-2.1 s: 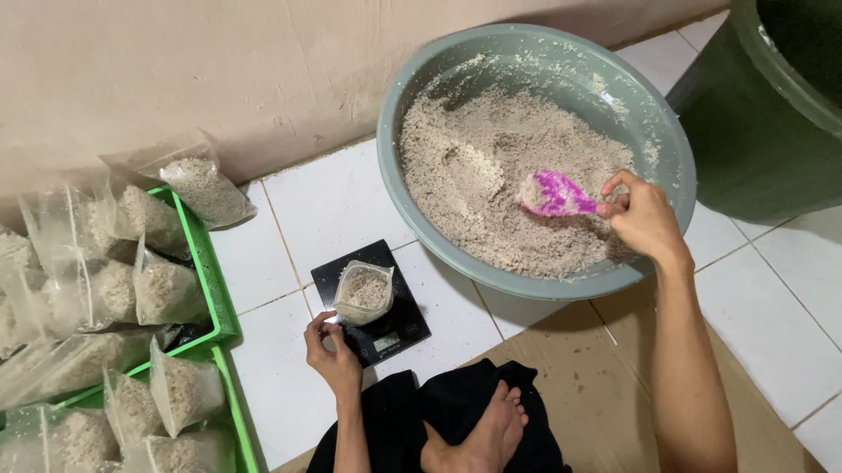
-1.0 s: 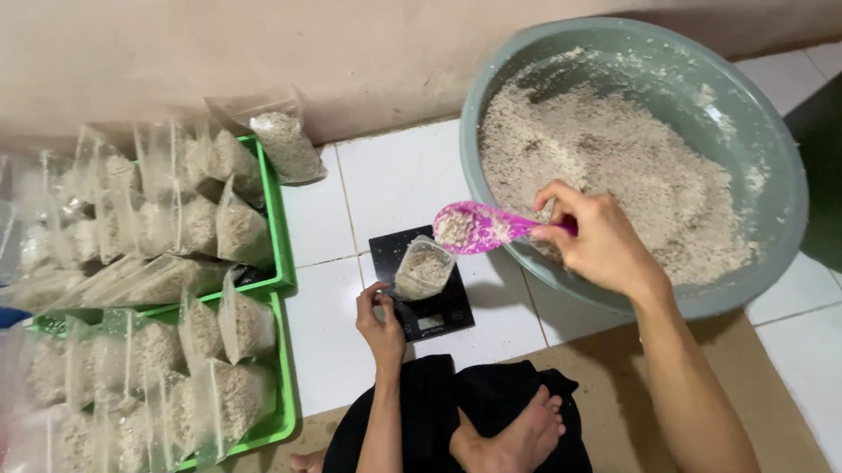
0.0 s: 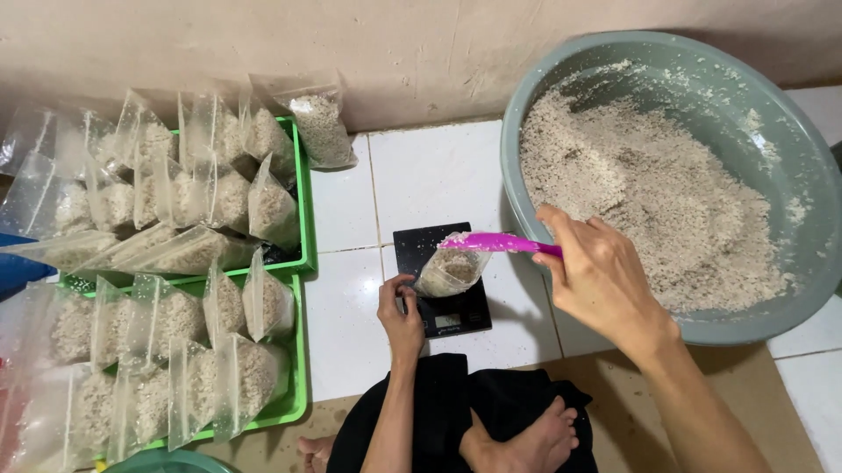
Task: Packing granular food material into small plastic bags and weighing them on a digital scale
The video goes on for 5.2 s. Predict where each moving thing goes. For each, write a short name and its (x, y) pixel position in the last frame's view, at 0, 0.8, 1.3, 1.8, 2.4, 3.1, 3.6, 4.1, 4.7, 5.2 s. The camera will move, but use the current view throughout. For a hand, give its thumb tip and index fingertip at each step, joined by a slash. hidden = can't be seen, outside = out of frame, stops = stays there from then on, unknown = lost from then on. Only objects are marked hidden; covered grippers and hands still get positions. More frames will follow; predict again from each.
magenta plastic scoop: (513, 244) (509, 246) (517, 246) (606, 228) (692, 248) (702, 270) stops
left hand: (410, 289)/(415, 278) (408, 288)/(413, 276) (407, 289)/(412, 277) (400, 292)/(403, 277) (404, 287)/(408, 272) (670, 223)/(669, 188) (730, 178)/(701, 164) (646, 223)/(656, 190) (435, 304)/(405, 277) (445, 307)/(409, 285)
right hand: (547, 250)/(543, 230) (536, 255)/(539, 251) (547, 253)/(542, 222) (651, 245)/(640, 200) (724, 260)/(713, 209) (721, 214)/(736, 163) outside/(836, 123) (775, 213)/(762, 144) (457, 295)/(472, 307) (460, 293)/(480, 270)

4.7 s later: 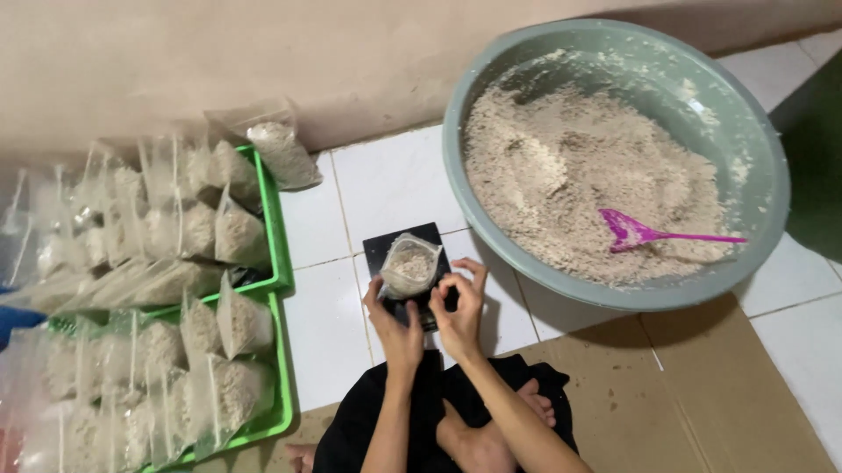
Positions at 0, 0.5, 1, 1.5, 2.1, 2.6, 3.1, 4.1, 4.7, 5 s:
left hand: (414, 302)/(380, 279) (425, 304)/(387, 287) (435, 303)/(393, 281) (430, 295)/(395, 273) (424, 295)/(400, 270) (404, 293)/(402, 268) (399, 294)/(391, 270) (351, 300)/(364, 283) (355, 300)/(365, 286) (384, 296)/(389, 284)
right hand: (430, 290)/(445, 299) (434, 288)/(451, 263) (406, 302)/(418, 297) (406, 300)/(424, 299) (426, 283)/(443, 280) (423, 303)/(432, 264) (433, 296)/(443, 292) (469, 295)/(472, 286) (469, 294)/(473, 287) (431, 308)/(435, 267)

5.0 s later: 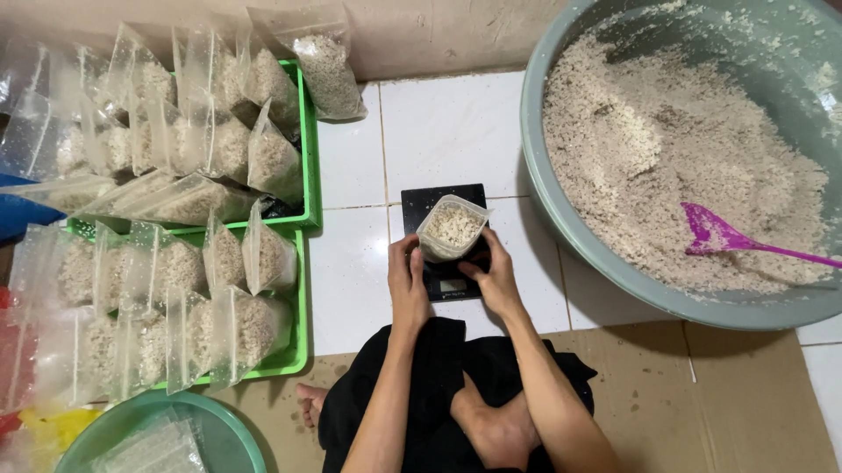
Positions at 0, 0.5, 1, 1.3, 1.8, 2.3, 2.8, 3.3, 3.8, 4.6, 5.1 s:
small clear zip bag of grains: (451, 229) (456, 227) (450, 237) (448, 244) (444, 247) (447, 237) stops
left hand: (417, 250)/(422, 238) (437, 251)/(428, 236) (438, 253)/(420, 219) (434, 249)/(424, 218) (416, 242)/(417, 239) (430, 239)/(426, 218) (415, 227)/(427, 215) (411, 228)/(426, 215) (430, 224)/(433, 211) (420, 231)/(415, 213) (419, 230)/(420, 214)
right hand: (460, 268)/(472, 226) (451, 267)/(463, 226) (470, 243)/(473, 210) (462, 234)/(469, 225) (475, 220)/(472, 230) (477, 210)/(472, 226) (465, 218)/(463, 220) (473, 213)/(462, 217) (474, 211)/(459, 207) (476, 213)/(464, 212) (484, 217)/(469, 214)

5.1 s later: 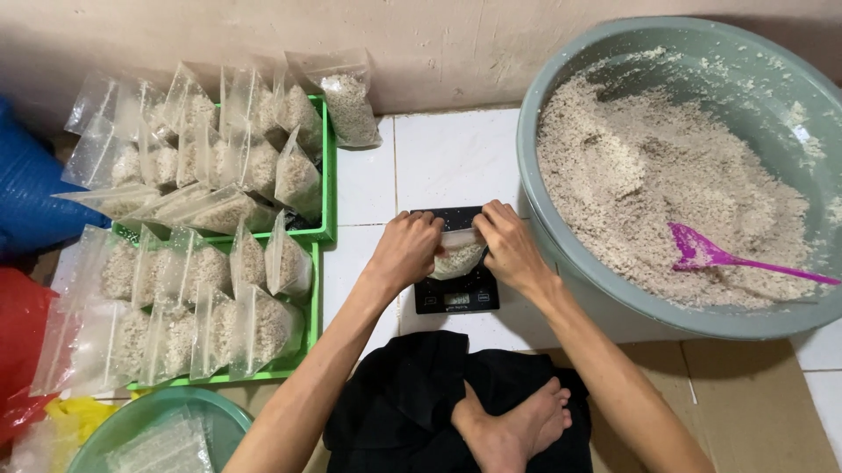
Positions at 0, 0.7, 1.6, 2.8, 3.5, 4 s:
left hand: (432, 246)/(433, 231) (427, 252)/(424, 237) (437, 240)/(443, 229) (428, 256)/(422, 245) (443, 278)/(423, 251) (468, 288)/(444, 251)
right hand: (493, 237)/(479, 233) (484, 229)/(485, 237) (470, 233)/(466, 233) (491, 264)/(506, 258) (491, 274)/(495, 274) (497, 275)/(497, 275)

